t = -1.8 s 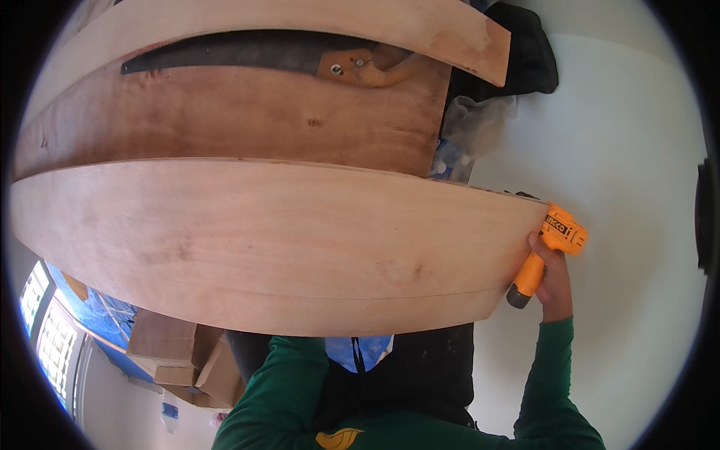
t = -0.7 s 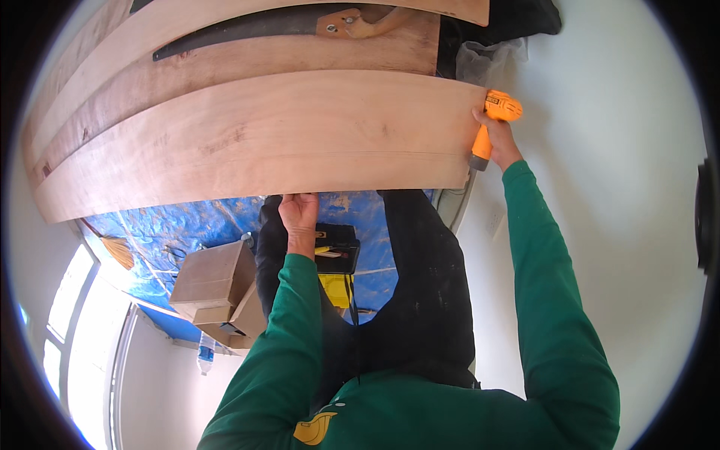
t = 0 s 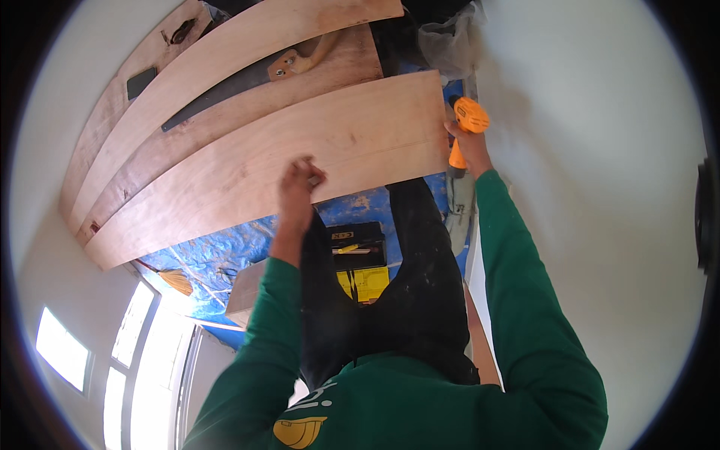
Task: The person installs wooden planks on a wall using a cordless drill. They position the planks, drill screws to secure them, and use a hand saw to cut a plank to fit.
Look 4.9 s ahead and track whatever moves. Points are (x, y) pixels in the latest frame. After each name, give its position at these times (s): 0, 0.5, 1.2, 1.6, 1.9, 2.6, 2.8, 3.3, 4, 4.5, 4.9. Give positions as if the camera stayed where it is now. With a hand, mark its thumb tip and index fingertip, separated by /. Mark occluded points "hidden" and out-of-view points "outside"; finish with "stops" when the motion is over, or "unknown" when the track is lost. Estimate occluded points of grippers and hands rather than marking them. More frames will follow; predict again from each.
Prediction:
orange cordless drill: (469, 117) (475, 128) (476, 127) (475, 134) (472, 133) (413, 169) (403, 164) (392, 164) (395, 144) stops
wide light plywood plank: (264, 166) (291, 163) (289, 163) (291, 168) (276, 168) (246, 178) stops
left hand: (307, 171)/(314, 169) (342, 164)/(347, 156) (345, 159)/(351, 151) (351, 168)/(358, 160) (369, 219)/(372, 216) (347, 120)/(355, 117) (351, 118)/(357, 115) (354, 116)/(362, 113) (359, 114)/(366, 110) (363, 111)/(369, 107) (367, 112)/(372, 108)
right hand: (445, 122)/(450, 117) (449, 134)/(458, 125) (450, 135)/(458, 125) (450, 141)/(457, 132) (447, 139)/(454, 130) (390, 185)/(397, 178) (374, 180)/(381, 172) (381, 179)/(389, 167) (382, 166)/(389, 161) (373, 163)/(386, 153) (381, 161)/(388, 157)

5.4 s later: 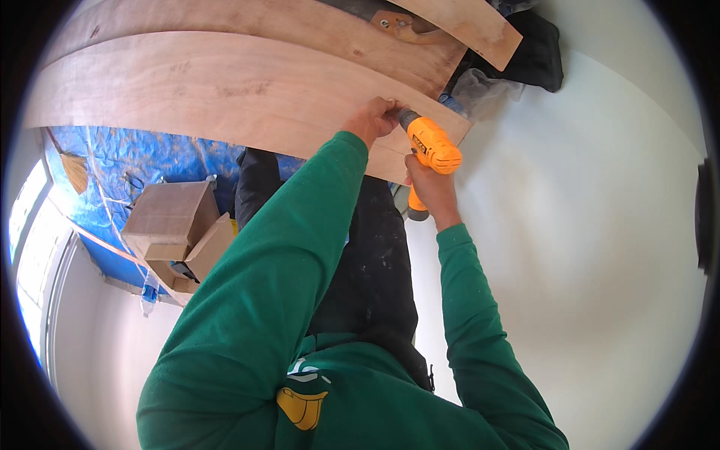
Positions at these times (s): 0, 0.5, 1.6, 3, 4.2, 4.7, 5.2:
orange cordless drill: (433, 145) (429, 142) (428, 119) (150, 72) (65, 136) hidden hidden
left hand: (389, 99)/(395, 100) (313, 90)/(288, 48) (268, 115)/(238, 88) (166, 261)/(174, 252) (37, 190)/(43, 184) unknown
right hand: (410, 157)/(409, 158) (411, 156)/(412, 152) (421, 141)/(426, 137) (153, 107)/(166, 97) (65, 154)/(71, 149) (31, 156)/(34, 150) (26, 218)/(28, 213)

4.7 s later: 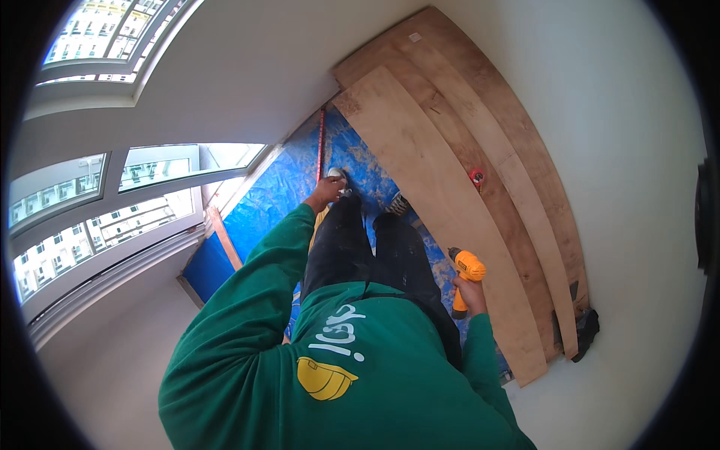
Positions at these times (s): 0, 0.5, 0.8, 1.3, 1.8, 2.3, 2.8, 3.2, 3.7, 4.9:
orange cordless drill: (468, 267) (430, 304) (398, 292) (419, 251) (404, 264) (402, 257) (415, 219) (424, 135) (397, 116) (370, 74)
wide light plywood plank: (448, 202) (448, 202) (428, 183) (423, 186) stops
small dark screw: hidden (431, 94) (431, 94) (431, 94) (431, 94) (431, 94) (429, 96) (402, 126) (389, 125) hidden
left hand: (345, 180)/(342, 181) (346, 97)/(337, 91) (341, 112)/(340, 108) (336, 117)/(336, 112) (335, 114)/(335, 110) (338, 103)/(339, 93) (430, 115)/(434, 110) (399, 124)/(402, 130) (387, 121)/(389, 128) (388, 105)/(394, 104)
right hand: (454, 284)/(456, 281) (416, 326)/(421, 323) (384, 316)/(387, 312) (406, 281)/(410, 278) (390, 289)/(396, 287) (382, 277)/(387, 277) (389, 238)/(394, 237) (406, 178)/(409, 177) (393, 167)/(397, 165) (389, 126)/(397, 127)

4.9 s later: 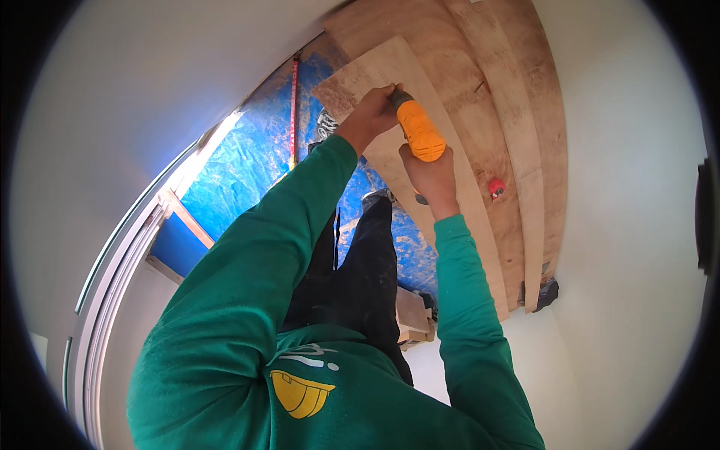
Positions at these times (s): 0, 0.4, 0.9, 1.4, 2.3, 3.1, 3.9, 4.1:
orange cordless drill: (420, 129) (428, 108) (431, 92) (426, 86) (414, 86) (508, 139) (510, 132) (510, 132)
small dark screw: hidden hidden (396, 74) (396, 75) hidden (373, 67) hidden hidden
left hand: (392, 84)/(402, 85) (400, 77)/(409, 77) (368, 73)/(346, 70) (360, 89)/(342, 77) (355, 89)/(334, 71) (253, 258)/(250, 255) (359, 141)/(352, 128) (352, 130)/(344, 110)
right hand: (407, 154)/(415, 148) (415, 130)/(420, 130) (418, 117)/(418, 113) (419, 114)/(419, 112) (417, 104)/(421, 103) (489, 133)/(490, 141) (405, 322)/(411, 316) (417, 311)/(422, 305)

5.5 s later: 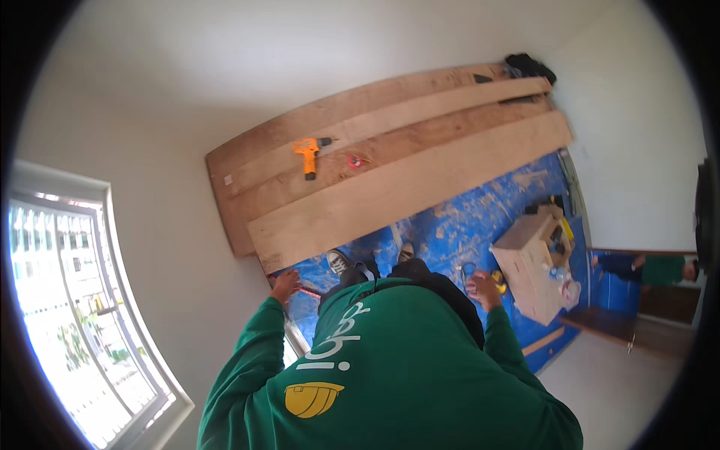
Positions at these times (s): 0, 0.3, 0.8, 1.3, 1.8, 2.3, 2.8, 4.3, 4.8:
hand saw with wooden handle: (521, 100) (521, 100) (521, 100) (521, 100) (521, 100) (521, 100) (521, 100) (479, 143) (481, 151)
left hand: (296, 270)/(298, 272) (309, 245)/(309, 246) (381, 234)/(376, 234) (406, 248)/(402, 247) (470, 141)/(463, 140) (499, 270)/(495, 270) (573, 263)/(568, 268) (518, 249)/(514, 250) (541, 216)/(539, 216)
right hand: (471, 279)/(471, 272) (449, 342)/(450, 339) (496, 289)/(494, 286) (514, 248)/(511, 245) (546, 222)/(543, 221) (545, 138)/(545, 131) (534, 104)/(533, 99) (517, 130)/(511, 126) (515, 132)/(508, 128)

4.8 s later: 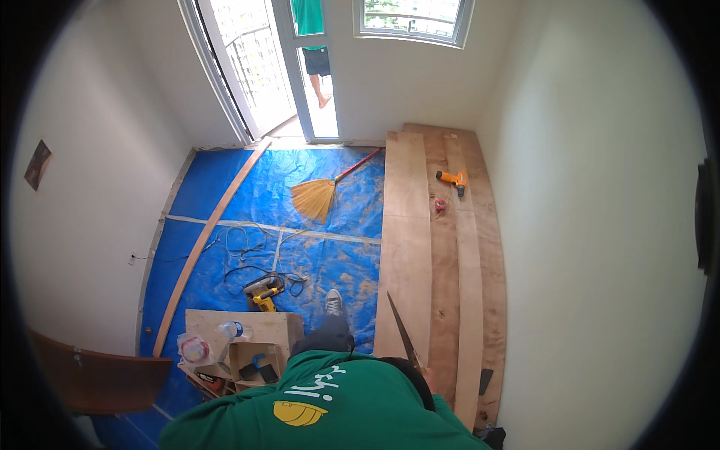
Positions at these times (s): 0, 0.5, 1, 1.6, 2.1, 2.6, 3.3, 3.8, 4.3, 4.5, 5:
hand saw with wooden handle: (405, 337) (419, 306) (414, 285) (424, 191) (415, 171) (411, 143) (405, 134) (406, 130) (404, 134) (406, 139) (410, 143)
left hand: (299, 366)/(300, 367) (308, 325)/(309, 320) (292, 254)/(293, 256) (280, 309)/(281, 312) (293, 222)/(294, 224) (379, 137)/(375, 141) (399, 147)/(396, 152) (393, 151)/(395, 153) stops
right hand: (413, 374)/(419, 373) (424, 324)/(430, 322) (412, 291)/(421, 290) (422, 192)/(429, 195) (420, 162)/(424, 163) (412, 128)/(417, 131) (406, 125)/(411, 128) (406, 125)/(412, 125) (405, 126)/(410, 127) (407, 130)/(412, 133) (412, 130)/(418, 134)

